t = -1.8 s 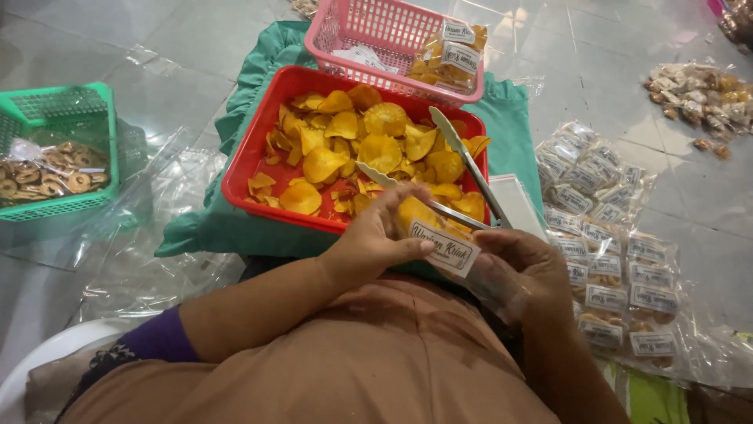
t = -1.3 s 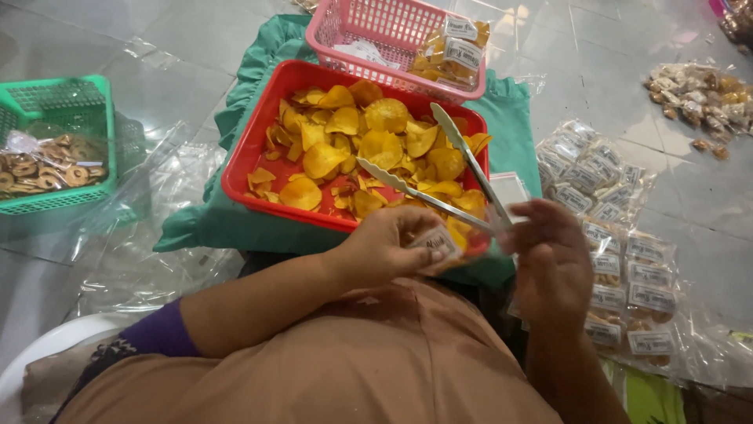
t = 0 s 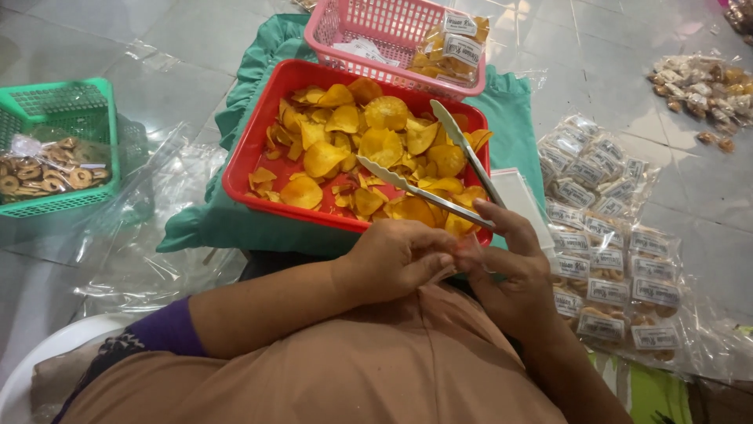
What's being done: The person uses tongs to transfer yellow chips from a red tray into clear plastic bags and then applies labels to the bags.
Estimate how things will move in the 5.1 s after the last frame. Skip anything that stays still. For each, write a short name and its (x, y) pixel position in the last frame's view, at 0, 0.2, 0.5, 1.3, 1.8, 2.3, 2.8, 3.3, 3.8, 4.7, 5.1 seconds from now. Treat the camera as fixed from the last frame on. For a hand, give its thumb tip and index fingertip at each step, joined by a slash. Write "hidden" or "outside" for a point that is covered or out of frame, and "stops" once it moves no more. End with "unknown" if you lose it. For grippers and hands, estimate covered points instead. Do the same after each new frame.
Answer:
labeled bag of yellow chips: (445, 257) (437, 259) (433, 252) (432, 253) (438, 254) (440, 252) (440, 256) (433, 200) outside (457, 22) (457, 16)
left hand: (448, 262)/(454, 249) (439, 244)/(448, 244) (437, 229)/(444, 229) (436, 224)/(437, 229) (437, 229)/(433, 197) (434, 232)/(438, 225) (442, 258)/(443, 220) (424, 200)/(416, 154) (344, 169)/(346, 131) (345, 163)/(346, 127) (345, 160)/(347, 125)
right hand: (457, 258)/(452, 252) (461, 258)/(469, 256) (461, 264)/(487, 224) (467, 243)/(487, 248) (474, 235)/(476, 220) (476, 236)/(475, 231) (490, 238)/(478, 230) (457, 208)/(469, 148) outside (474, 24)/(469, 8) (470, 24)/(470, 9)

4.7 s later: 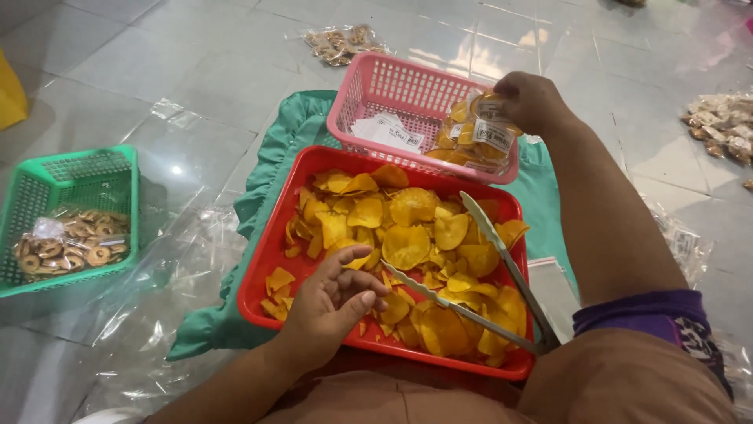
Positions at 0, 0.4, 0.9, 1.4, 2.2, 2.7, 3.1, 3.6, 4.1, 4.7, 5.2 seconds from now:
labeled bag of yellow chips: (491, 113) (490, 106) (512, 107) (512, 107) (502, 130) (485, 170) (479, 175) (477, 179) (484, 165) (421, 52) (404, 86)
left hand: (369, 302)/(370, 253) (369, 299)/(370, 252) (358, 309)/(358, 258) (361, 318)/(366, 274) (489, 122)/(458, 105) (489, 143)/(490, 134) (468, 126)/(476, 127) (459, 136)/(474, 95) (472, 147)/(472, 96) (377, 127)/(350, 78) (340, 184)/(317, 109)
right hand: (507, 108)/(501, 91) (502, 107)/(502, 91) (566, 141)/(570, 113) (519, 97)/(539, 68) (517, 135)/(530, 122) (504, 158)/(525, 136) (508, 154)/(507, 124) (501, 162)/(498, 147) (516, 120)/(503, 103) (448, 56)/outside (422, 90)/(418, 70)

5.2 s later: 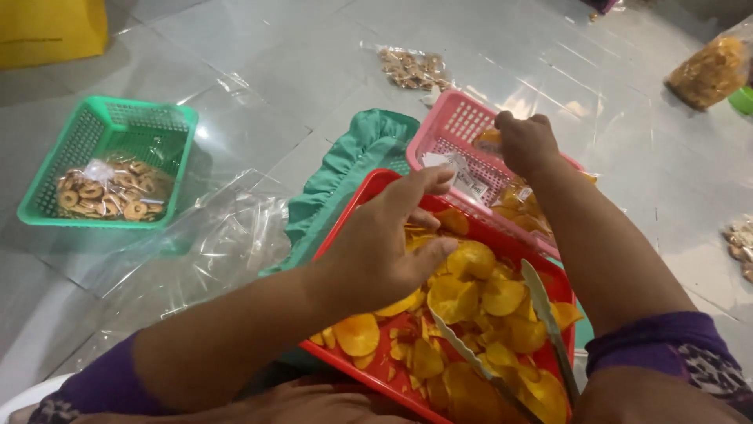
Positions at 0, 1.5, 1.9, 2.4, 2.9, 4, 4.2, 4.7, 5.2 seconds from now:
labeled bag of yellow chips: (491, 140) (538, 236) stops
small empty clear plastic bag: hidden hidden hidden hidden outside outside outside outside (395, 407)
left hand: (447, 247)/(449, 170) outside/(415, 413) outside outside outside outside outside outside (373, 366)/(383, 377)
right hand: (501, 144)/(502, 125) (579, 423)/(573, 387) (573, 417)/(573, 386) outside outside outside outside outside outside

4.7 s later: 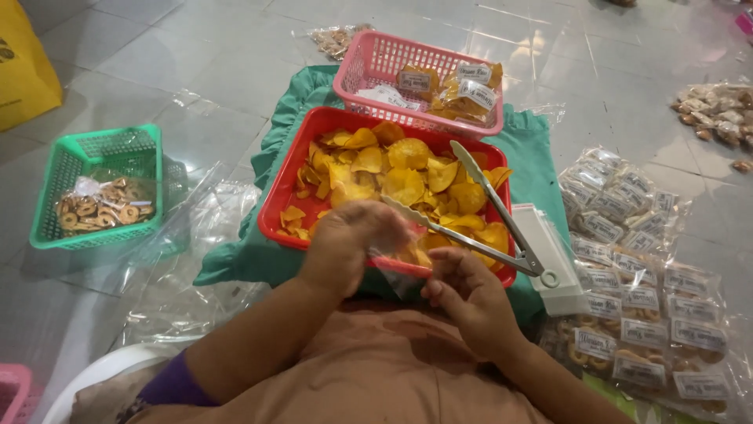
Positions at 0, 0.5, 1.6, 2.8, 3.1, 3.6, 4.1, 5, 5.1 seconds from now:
metal tongs with pale green tips: (480, 224) (480, 224) (466, 216) (457, 214) (560, 203) (554, 209) (484, 208) (514, 198) (516, 194)
small empty clear plastic bag: (402, 257) (327, 214) (283, 199) (294, 184) (296, 186) (301, 185) (306, 187) stops
left hand: (383, 210)/(394, 219) (300, 187)/(310, 194) (247, 174)/(259, 179) (291, 163)/(301, 168) stops
right hand: (432, 289)/(430, 256) (483, 305)/(503, 239) (483, 266)/(501, 201) (489, 249)/(489, 211) (584, 225)/(601, 214) (583, 226)/(590, 206) (519, 233)/(514, 187) (534, 226)/(556, 187) (537, 232)/(569, 182)

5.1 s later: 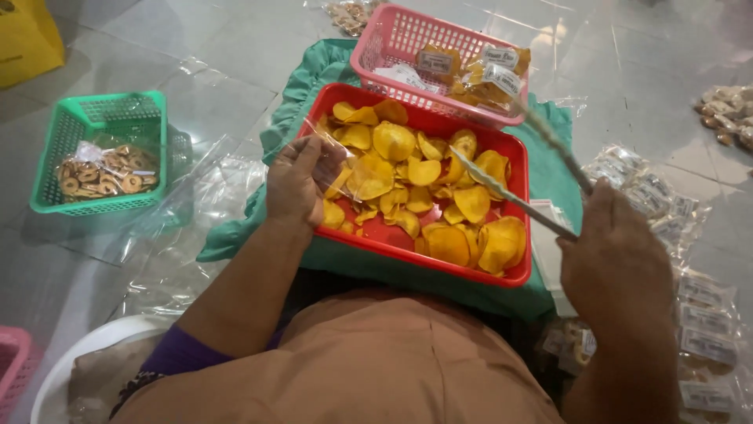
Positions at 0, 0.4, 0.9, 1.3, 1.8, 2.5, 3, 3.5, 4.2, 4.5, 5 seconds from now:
metal tongs with pale green tips: (551, 193) (430, 214) (539, 193) (600, 182) (565, 215) (575, 207) (541, 223) (525, 217) (512, 214) (496, 209) (499, 211)
small empty clear plastic bag: (327, 160) (312, 169) (307, 156) (314, 162) (315, 165) (348, 157) (348, 155) (347, 153) (350, 120) (358, 119) (357, 132)
left hand: (314, 140)/(318, 144) (288, 137)/(298, 141) (298, 133)/(310, 138) (301, 138)/(309, 145) (305, 140)/(312, 144) (350, 146)/(354, 145) (348, 148)/(351, 146) (355, 149)/(357, 145) (384, 161)/(386, 144) (374, 159)/(381, 140) (359, 152)/(377, 150)
right hand: (565, 235)/(607, 185) (454, 229)/(448, 193) (551, 232)/(572, 208) (609, 242)/(633, 189) (588, 234)/(600, 200) (597, 194)/(594, 200) (555, 214)/(550, 216) (532, 206)/(528, 211) (514, 206)/(515, 210) (512, 208)/(510, 202) (515, 214)/(509, 204)

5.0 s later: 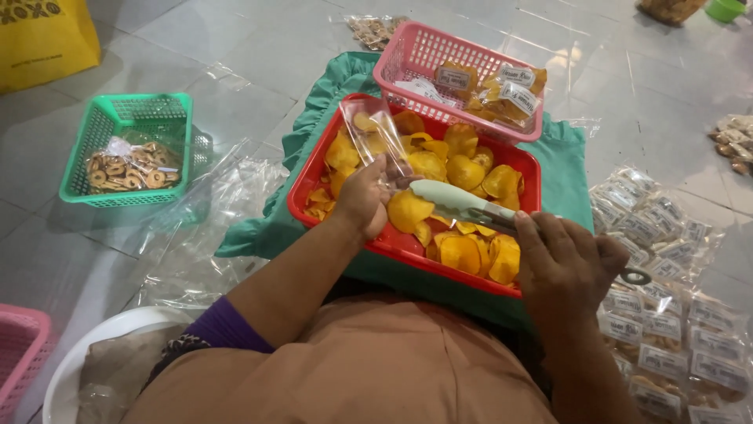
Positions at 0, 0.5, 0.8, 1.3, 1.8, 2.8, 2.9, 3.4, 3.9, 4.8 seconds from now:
metal tongs with pale green tips: (512, 219) (539, 213) (536, 215) (519, 204) (486, 189) (475, 132) (461, 127) (521, 185) (527, 179) (513, 206)
small empty clear plastic bag: (375, 139) (372, 152) (371, 143) (425, 166) (453, 237) (355, 147) (344, 146) (341, 161) (343, 159) (336, 146)
left hand: (377, 158)/(394, 157) (380, 156)/(390, 158) (390, 153)/(390, 153) (454, 198)/(453, 190) (464, 255)/(468, 231) (327, 115)/(330, 110) (329, 122)/(338, 123) (325, 128)/(336, 129) (327, 129)/(331, 126) (327, 121)/(334, 121)
right hand: (528, 223)/(522, 213) (563, 216)/(559, 212) (559, 216)/(554, 209) (525, 245)/(515, 202) (478, 238)/(481, 199) (486, 138)/(481, 111) (475, 127)/(465, 108) (544, 187)/(536, 176) (535, 176)/(527, 160) (519, 223)/(522, 193)

